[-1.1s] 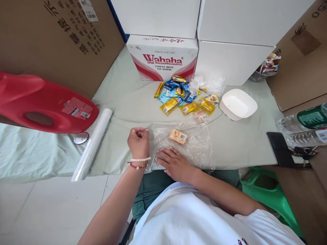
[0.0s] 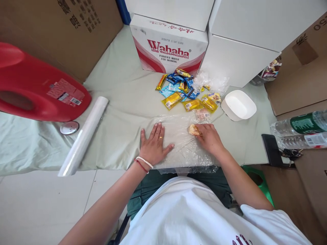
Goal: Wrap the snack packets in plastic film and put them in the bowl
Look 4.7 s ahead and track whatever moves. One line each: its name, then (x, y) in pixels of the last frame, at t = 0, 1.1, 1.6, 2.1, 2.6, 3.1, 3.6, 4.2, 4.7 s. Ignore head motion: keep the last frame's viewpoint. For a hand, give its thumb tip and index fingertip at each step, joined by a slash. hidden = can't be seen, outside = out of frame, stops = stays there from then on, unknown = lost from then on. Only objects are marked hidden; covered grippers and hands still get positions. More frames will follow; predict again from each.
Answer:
orange cracker packet: (194, 130) hidden (221, 124) stops
bunch of yellow snack sticks: (161, 82) (145, 78) (207, 84) (205, 78) (203, 70) (207, 115) (185, 134) (178, 140) (183, 138)
right hand: (199, 134)/(196, 125) (152, 78)/(150, 77) (215, 92)/(214, 87) unknown

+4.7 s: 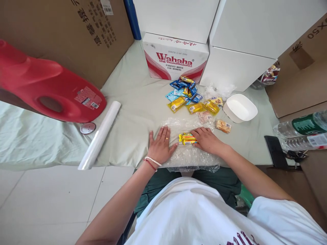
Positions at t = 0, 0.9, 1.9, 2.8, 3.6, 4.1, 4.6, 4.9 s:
bunch of yellow snack sticks: (188, 139) (195, 140) (185, 142) (189, 141) (194, 141) (185, 139) (186, 138) (190, 136)
clear plastic film sheet: (190, 146) (190, 146) (190, 146) (186, 137) (192, 138) (186, 139) (185, 138) (190, 136)
left hand: (176, 143)/(171, 128) (177, 143)/(171, 129) (167, 146)/(168, 133) (163, 136)/(162, 135) (185, 147)/(192, 139) (164, 139)/(170, 132) (176, 138)/(175, 137) (194, 149)/(194, 135)
right hand: (194, 144)/(191, 134) (204, 145)/(200, 137) (193, 143)/(188, 138) (211, 140)/(209, 140) (191, 123)/(190, 124) (193, 147)/(184, 146) (190, 147)/(183, 147) (196, 147)/(189, 148)

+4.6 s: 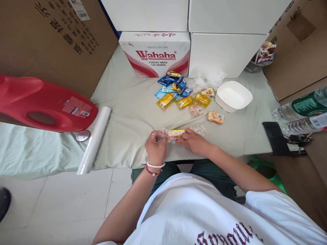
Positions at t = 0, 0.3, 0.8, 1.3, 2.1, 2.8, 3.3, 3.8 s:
bunch of yellow snack sticks: (177, 135) (181, 132) (181, 132) (176, 130) (175, 129) (176, 130) (177, 127) (171, 127)
clear plastic film sheet: (179, 135) (183, 132) (182, 132) (174, 130) (174, 129) (175, 130) (176, 127) (170, 127)
left hand: (166, 135)/(166, 135) (185, 145)/(184, 131) (185, 146)/(184, 131) (175, 150)/(174, 135) (162, 139)/(164, 130) (171, 138)/(178, 133) (161, 141)/(167, 135) (160, 137)/(161, 131)
right hand: (182, 143)/(176, 143) (187, 143)/(181, 144) (196, 132)/(195, 133) (179, 136)/(172, 130) (177, 132)/(171, 132) (180, 125)/(179, 124) (173, 136)/(170, 133) (176, 129)/(173, 131)

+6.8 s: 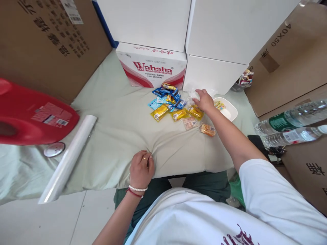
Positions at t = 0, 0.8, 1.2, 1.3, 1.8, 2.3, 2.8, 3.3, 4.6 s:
clear plastic film sheet: (195, 95) (178, 148) (180, 150) (184, 152) (172, 151) (173, 143) (167, 151) (172, 154) (169, 151)
left hand: (151, 157)/(153, 155) (166, 141)/(167, 145) (165, 141)/(168, 143) (171, 143)/(173, 144) (158, 140)/(161, 148) (155, 151)/(152, 146) (146, 161)/(137, 144) (164, 140)/(162, 140) (154, 159)/(151, 144)
right hand: (196, 98)/(196, 95) (189, 148)/(189, 149) (197, 147)/(189, 143) (191, 148)/(184, 144) (187, 146)/(187, 149) (184, 149)/(186, 147) (186, 151)/(185, 151) (186, 153)/(181, 152) (201, 141)/(197, 141)

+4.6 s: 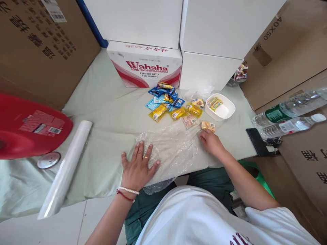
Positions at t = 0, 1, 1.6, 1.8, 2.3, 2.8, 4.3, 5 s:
clear plastic film sheet: (171, 151) (169, 155) (169, 155) (169, 155) (169, 155) (166, 147) (164, 149) (173, 149)
yellow snack packet with barcode: (178, 113) (178, 114) (168, 138) (161, 151) (166, 150) (166, 150) (163, 149) (168, 148)
left hand: (157, 160)/(153, 145) (158, 160)/(149, 142) (159, 160)/(149, 143) (159, 160)/(149, 143) (147, 183)/(155, 165) (145, 150)/(144, 152) (148, 151)/(144, 148) (174, 161)/(173, 148)
right hand: (202, 138)/(198, 138) (185, 120)/(178, 113) (170, 142)/(163, 133) (166, 154)/(158, 146) (194, 172)/(188, 162) (189, 143)/(185, 144) (173, 153)/(161, 156) (183, 148)/(180, 141)

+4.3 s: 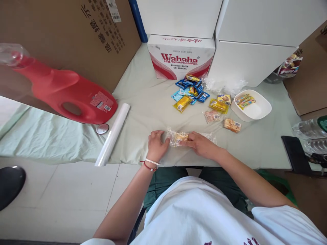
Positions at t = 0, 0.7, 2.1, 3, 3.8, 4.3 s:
clear plastic film sheet: (183, 138) (191, 139) hidden hidden (253, 109) (253, 109)
yellow snack packet with barcode: (181, 137) (187, 138) hidden hidden (253, 109) (253, 109)
crumpled clear plastic film: (220, 86) (220, 86) (220, 86) (214, 84) (201, 137) (195, 140)
left hand: (168, 137)/(165, 133) (190, 151)/(191, 139) (164, 146)/(167, 143) (164, 147)/(167, 144) (199, 142)/(189, 131) (196, 149)/(195, 145)
right hand: (190, 144)/(179, 144) (201, 140)/(199, 134) unknown

